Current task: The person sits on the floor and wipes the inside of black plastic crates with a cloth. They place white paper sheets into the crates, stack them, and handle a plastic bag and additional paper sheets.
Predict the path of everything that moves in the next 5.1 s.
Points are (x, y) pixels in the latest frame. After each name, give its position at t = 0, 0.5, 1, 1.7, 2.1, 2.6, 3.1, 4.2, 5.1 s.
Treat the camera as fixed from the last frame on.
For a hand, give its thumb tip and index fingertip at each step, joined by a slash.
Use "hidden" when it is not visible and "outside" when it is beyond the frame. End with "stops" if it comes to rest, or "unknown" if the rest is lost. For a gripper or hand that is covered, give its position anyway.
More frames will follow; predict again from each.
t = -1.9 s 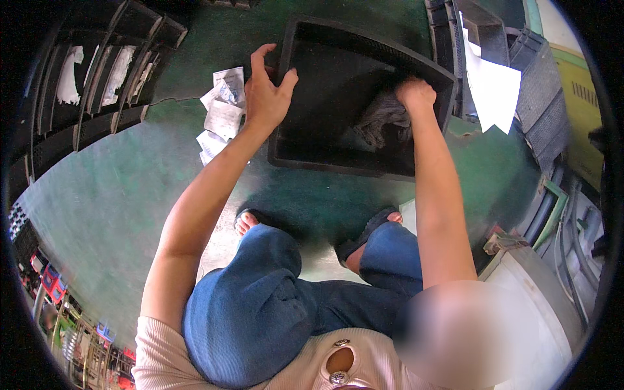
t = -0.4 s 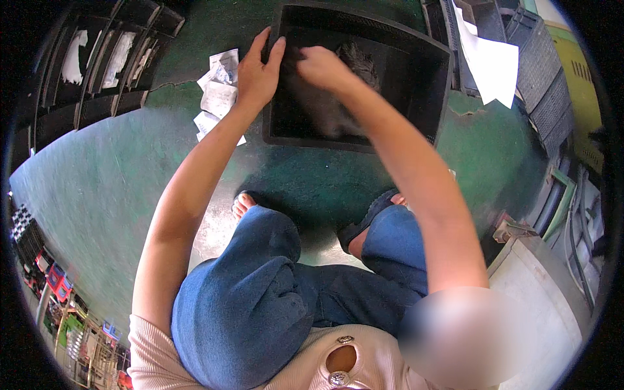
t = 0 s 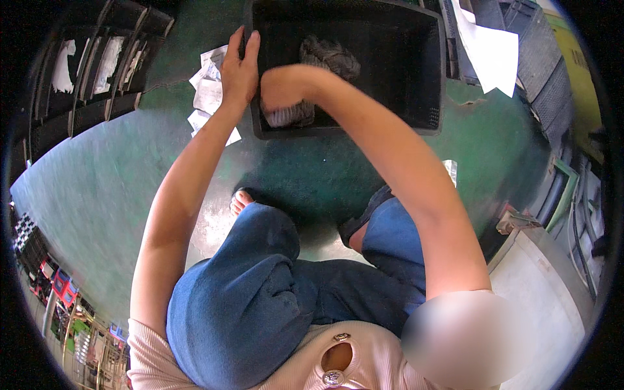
grey striped cloth: (291, 112) (312, 104) (295, 112) (176, 41) (118, 50) (119, 53) (102, 65) (98, 66) (111, 79)
white paper sheet: (489, 54) (489, 54) (489, 54) (476, 48) (541, 42) (369, 49) (317, 68) (328, 67) hidden
left hand: (257, 36)/(242, 27) (256, 35)/(243, 28) (256, 33)/(238, 20) (105, 25)/outside unknown
right hand: (269, 106)/(274, 104) (295, 116)/(296, 113) (303, 111)/(292, 101) (501, 79)/(512, 89) (509, 53)/(515, 44) (327, 108)/(334, 101) (345, 102)/(344, 61) (426, 100)/(430, 95) unknown

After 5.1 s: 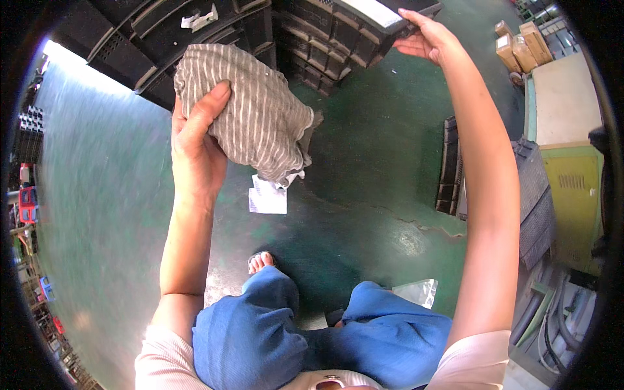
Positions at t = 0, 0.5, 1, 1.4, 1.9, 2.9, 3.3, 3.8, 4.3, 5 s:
black plastic crate: (341, 21) (363, 10) stops
grey striped cloth: (246, 109) (241, 108) (320, 165) (340, 171) stops
white paper sheet: (372, 10) outside outside stops
small white paper label: hidden hidden (368, 20) (368, 20) (368, 20) (365, 20) (371, 23) (421, 72) (335, 144) (281, 162)
left hand: (205, 93)/(217, 73) (213, 92)/(214, 76) (343, 160)/(335, 135) (377, 1)/outside (369, 0)/outside outside outside (378, 1)/outside (258, 180)/(273, 163) (270, 177)/(284, 161)
right hand: (398, 10)/(397, 23) outside/(382, 14) (379, 154)/(380, 153) (395, 156)/(395, 150) (385, 17)/(384, 17) (390, 16)/(394, 19) (384, 22)/(387, 25) (427, 73)/(431, 76) (337, 147)/(347, 128) (290, 160)/(285, 144)

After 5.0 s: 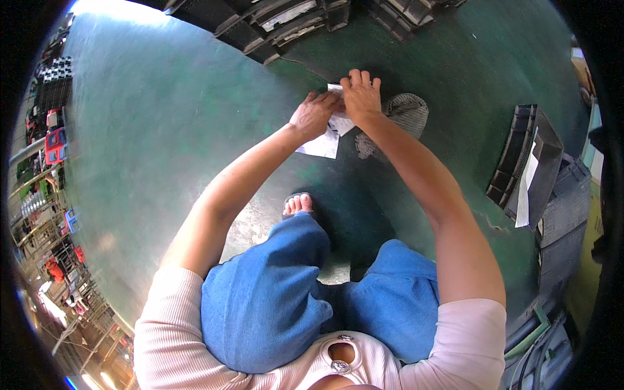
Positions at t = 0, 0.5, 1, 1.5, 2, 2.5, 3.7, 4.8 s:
small white paper label: (338, 100) (360, 91) stops
clear plastic bag: (455, 288) (455, 288) (433, 271) (495, 220) (487, 168) (477, 158) (469, 154) (443, 135)
dusty black plastic crate: (525, 161) (525, 161) (525, 161) (525, 161) (525, 161) (525, 161) (525, 161) (514, 195)
left hand: (323, 114)/(342, 100) (297, 76)/(314, 67) (350, 81)/(368, 79) (471, 207)/(467, 179) (463, 157)/(463, 158) (449, 148)/(450, 146) (449, 140)/(448, 139) (424, 112)/(420, 115)
right hand: (349, 99)/(346, 81) (509, 217)/(520, 206) (449, 276)/(452, 275) (510, 239)/(505, 237) (470, 215)/(474, 200) (451, 202)/(450, 192) (446, 200)/(440, 201) (459, 206)/(472, 204)

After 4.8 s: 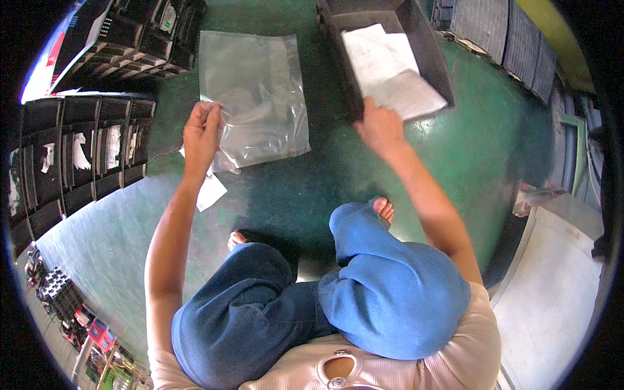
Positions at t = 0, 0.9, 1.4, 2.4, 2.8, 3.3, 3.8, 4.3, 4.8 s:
clear plastic bag: (253, 97) (246, 105) (253, 119) (261, 123) (256, 123) (254, 80) stops
dusty black plastic crate: (385, 54) (373, 97) stops
smudged white paper sheet: (395, 76) (421, 77) (392, 84) (358, 108) (356, 106) (383, 14) (278, 56) (204, 110) (223, 106)
printed white paper sheets: (400, 51) (400, 51) (400, 51) hidden hidden (398, 24) (411, 67) (372, 107) (347, 60)
left hand: (216, 107)/(220, 109) (211, 114)/(216, 116) (220, 122)/(223, 123) (231, 129)/(233, 125) (226, 130)/(227, 128) (245, 108)/(203, 56) (234, 52)/(232, 48) (169, 117)/(174, 108) (187, 105)/(192, 103)
right hand: (359, 120)/(369, 105) (447, 47)/(447, 43) (422, 68)/(423, 65) (386, 86)/(399, 75) (392, 81)/(403, 74) (452, 10)/(455, 0) outside (434, 105)/(441, 62) (382, 11)/(379, 9)

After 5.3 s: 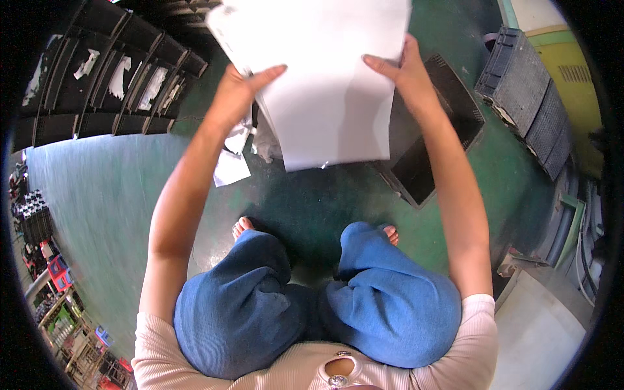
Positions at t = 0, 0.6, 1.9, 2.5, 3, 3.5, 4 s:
dusty black plastic crate: (429, 132) (429, 132) (429, 132) (429, 132) (429, 132) (429, 132) (420, 120)
smudged white paper sheet: (307, 78) (297, 63) (279, 137) (276, 129) (250, 106) (300, 107) (248, 89)
printed white paper sheets: (324, 80) (301, 65) (276, 130) (277, 126) (250, 102) (301, 105) (236, 102)
left hand: (283, 71)/(283, 61) (261, 58)/(258, 47) (244, 130)/(245, 127) (260, 146)/(260, 140) (217, 117)/(228, 115) (277, 112)/(269, 101) (195, 169)/(196, 151)
right hand: (367, 57)/(381, 40) (344, 49)/(344, 39) (329, 161)/(311, 166) (325, 169)/(318, 175) (316, 188)/(312, 193) (316, 196)/(314, 199) (375, 183)/(390, 158)

